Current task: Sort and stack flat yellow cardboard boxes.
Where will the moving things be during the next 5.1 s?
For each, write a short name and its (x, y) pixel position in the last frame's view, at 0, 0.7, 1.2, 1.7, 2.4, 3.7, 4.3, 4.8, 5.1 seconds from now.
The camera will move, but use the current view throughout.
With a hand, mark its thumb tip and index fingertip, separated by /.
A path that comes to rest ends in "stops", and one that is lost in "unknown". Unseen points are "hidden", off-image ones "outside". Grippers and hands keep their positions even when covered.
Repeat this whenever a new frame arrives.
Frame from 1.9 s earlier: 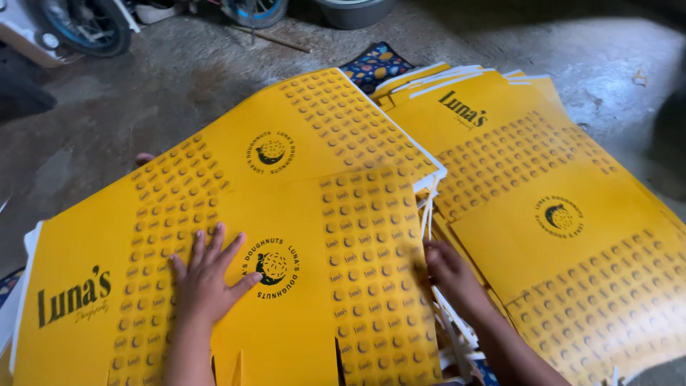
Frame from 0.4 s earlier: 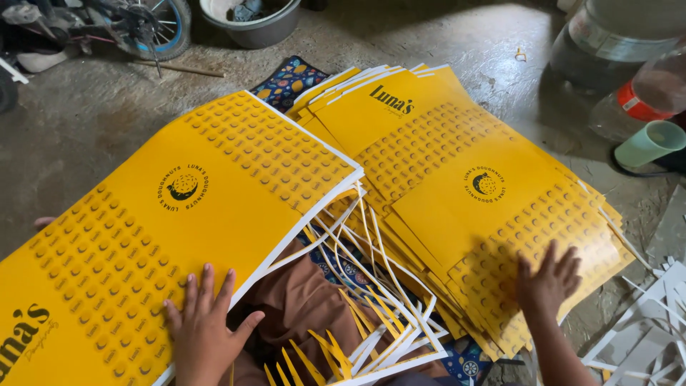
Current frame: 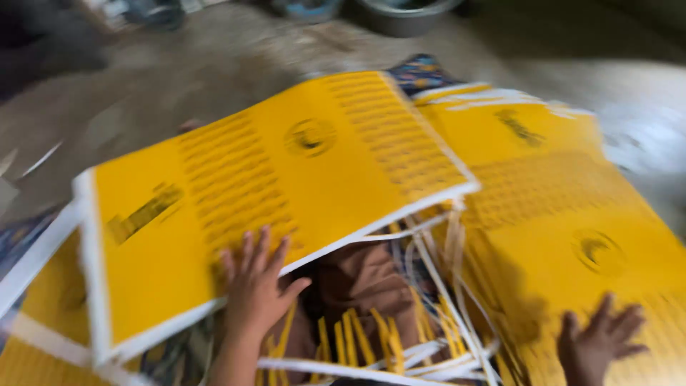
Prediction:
flat yellow cardboard box: (268, 177) (268, 177) (254, 181) (222, 181) (285, 197) (287, 195) (296, 197) (305, 200) (308, 198)
white cardboard trim strip: hidden hidden hidden hidden (208, 324) (209, 325) (223, 326) (218, 332) (220, 336)
left hand: (309, 281)/(288, 238) (222, 300)/(207, 272) (196, 306)/(194, 276) (132, 297)/(130, 283) (178, 319)/(177, 316) (116, 295)/(133, 289) (216, 316)/(221, 327) (196, 330)/(205, 318) (214, 331)/(219, 347)
right hand: (571, 315)/(614, 299) (329, 269)/(311, 233) (324, 248)/(303, 229) (304, 197)/(307, 207) (342, 205)/(336, 195) (252, 234)/(241, 208) (236, 226)/(235, 202) (234, 213)/(237, 188) (232, 203)/(238, 181)

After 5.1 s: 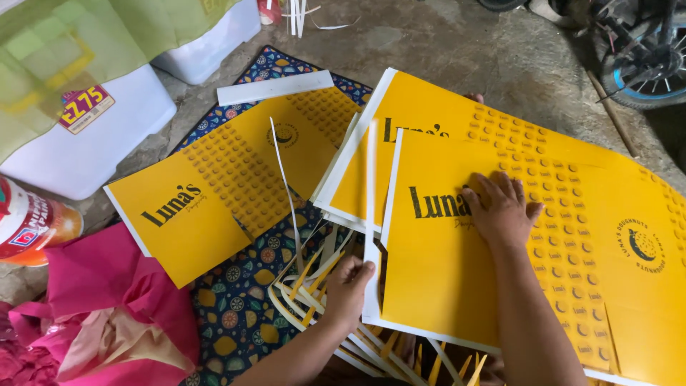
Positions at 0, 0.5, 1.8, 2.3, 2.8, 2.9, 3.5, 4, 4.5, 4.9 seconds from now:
flat yellow cardboard box: (573, 257) (576, 258) (578, 272) (587, 278) (577, 278) (578, 273) (570, 275) (575, 293) (519, 269) (474, 265)
white cardboard trim strip: (372, 273) (366, 279) (475, 343) (492, 354) (489, 370) (489, 355) (499, 355) outside outside outside
left hand: (371, 266)/(366, 280) (372, 289)/(367, 272) (452, 214)/(453, 186) (459, 217)/(455, 185) (459, 216)/(458, 185) (456, 215)/(457, 185) (449, 214)/(450, 187) (452, 217)/(455, 188) (392, 193)/(402, 174) (551, 282)/(557, 243)
right hand: (465, 191)/(476, 178) (471, 185)/(479, 176) (419, 318)/(406, 316) (506, 353)/(483, 350) (507, 374)/(492, 373) (536, 385)/(516, 375) outside/(555, 385) outside outside outside

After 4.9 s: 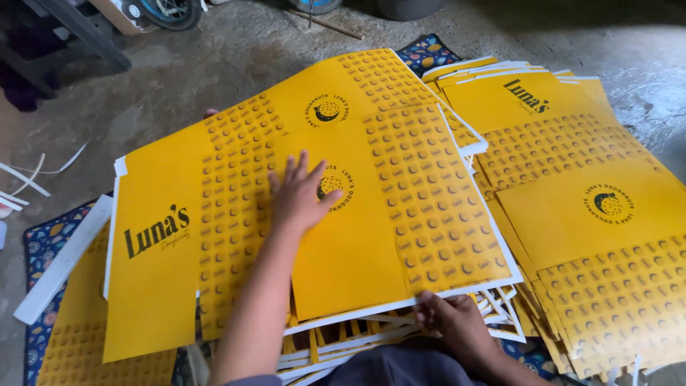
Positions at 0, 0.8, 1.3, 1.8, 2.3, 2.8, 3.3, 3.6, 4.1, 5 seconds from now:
flat yellow cardboard box: (287, 234) (276, 225) (280, 218) (278, 228) stops
white cardboard trim strip: (413, 302) (475, 310) (478, 320) (477, 310) (470, 295) (476, 286) (483, 276) (472, 270) (479, 233) (468, 219)
left hand: (338, 191)/(321, 161) (355, 186)/(338, 155) (355, 191)/(341, 159) (354, 200)/(343, 167) (355, 204)/(344, 170) (356, 202)/(344, 170) (358, 202)/(345, 170) (358, 204)/(345, 170) (358, 209)/(346, 175) (357, 214)/(346, 175)
right hand: (425, 292)/(415, 305) (500, 288)/(488, 302) (487, 313)/(492, 329) (465, 250)/(465, 273) (461, 262)/(471, 277) (466, 256)/(475, 273) (484, 267)/(487, 278) (468, 224)/(462, 239) (467, 212)/(474, 223) (472, 160)/(466, 179)

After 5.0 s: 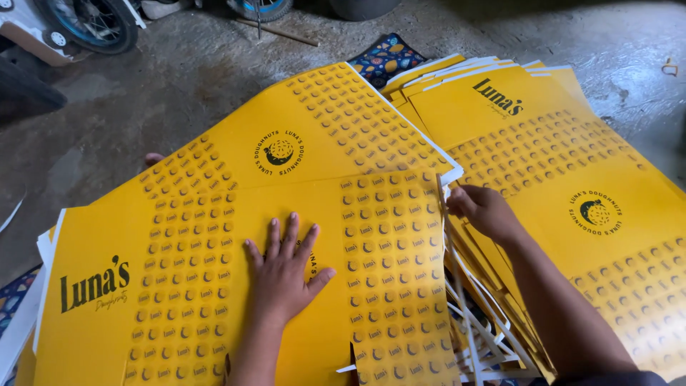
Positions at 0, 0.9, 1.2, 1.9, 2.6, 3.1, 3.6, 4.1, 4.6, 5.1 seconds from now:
flat yellow cardboard box: (241, 289) (397, 190) (605, 161) (617, 195) (406, 161) stops
flat yellow cardboard box: (225, 163) (225, 163) (225, 163) (225, 163) (225, 163) (225, 163) (225, 163) (241, 197) stops
left hand: (333, 271)/(315, 227) (392, 285)/(377, 231) (376, 287)/(364, 239) (370, 284)/(360, 240) (349, 294)/(334, 255) (223, 346)/(188, 326) (176, 384)/(168, 356) (165, 359)/(164, 350) (177, 366)/(170, 346) (173, 362)/(176, 336)
right hand: (452, 191)/(449, 211) (562, 264)/(560, 276) (660, 292)/(649, 294) (661, 324)/(651, 333) (548, 298)/(557, 284) (426, 254)/(412, 238) (286, 302)/(262, 289) (308, 270)/(280, 262) (299, 271)/(278, 262) (304, 278)/(284, 262)

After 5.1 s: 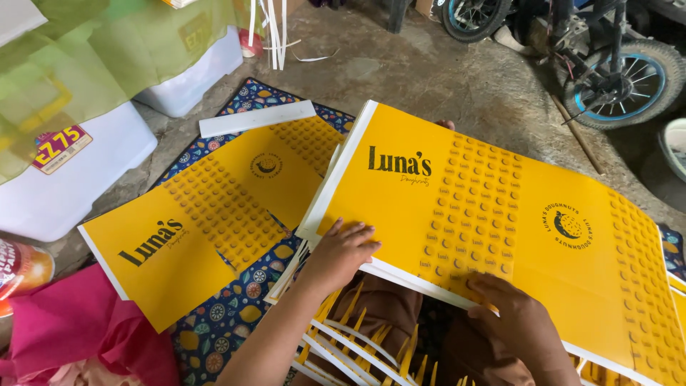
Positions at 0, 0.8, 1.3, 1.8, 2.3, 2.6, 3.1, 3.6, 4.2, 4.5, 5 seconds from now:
flat yellow cardboard box: (509, 223) (511, 224) (511, 228) (512, 230) (515, 228) (515, 230) (521, 248) (524, 274) (582, 312) (587, 313) (586, 316)
white cardboard trim strip: hidden hidden hidden hidden hidden hidden hidden (348, 299) (414, 352) (409, 348) (404, 344)
left hand: (364, 256)/(381, 245) (378, 260)/(389, 255) (388, 263)/(376, 266) (381, 267)/(366, 266) (408, 249)/(414, 249) (412, 255)/(416, 251) (302, 252)/(275, 216) (348, 277)/(334, 252) (415, 345)/(402, 323) (379, 275)/(380, 282) (353, 282)/(358, 285)
right hand: (474, 312)/(472, 286) (471, 315)/(470, 287) (476, 310)/(472, 289) (474, 307)/(469, 289) (480, 303)/(476, 286) (488, 307)/(480, 288) (538, 325)/(526, 323) (557, 377)/(545, 360) (453, 267)/(450, 241) (452, 266)/(449, 243) (451, 260)/(450, 239)

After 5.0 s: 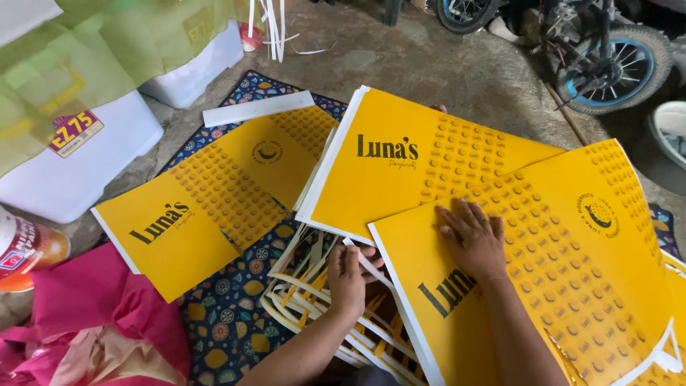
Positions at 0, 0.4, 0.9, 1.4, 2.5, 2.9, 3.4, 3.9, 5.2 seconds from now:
flat yellow cardboard box: (563, 268) (564, 278) (556, 272) (557, 276) (550, 249) (550, 242) (553, 244) (553, 256) (529, 268)
white cardboard trim strip: (397, 300) (397, 304) (394, 298) (385, 297) (342, 263) (354, 252) (347, 269) (459, 316) (460, 355)
left hand: (349, 245)/(354, 249) (387, 268)/(385, 283) (390, 278)/(387, 291) (391, 292)/(388, 300) (337, 251)/(340, 261) (361, 268)/(340, 243) (360, 273)/(335, 245) (417, 239)/(413, 207) (437, 245)/(428, 212)
right hand: (441, 226)/(441, 208) (445, 208)/(444, 192) (447, 198)/(449, 184) (483, 198)/(480, 194) (471, 224)/(479, 207) (471, 216)/(481, 199) (470, 216)/(481, 198) (441, 318)/(423, 320) (498, 361)/(483, 363)

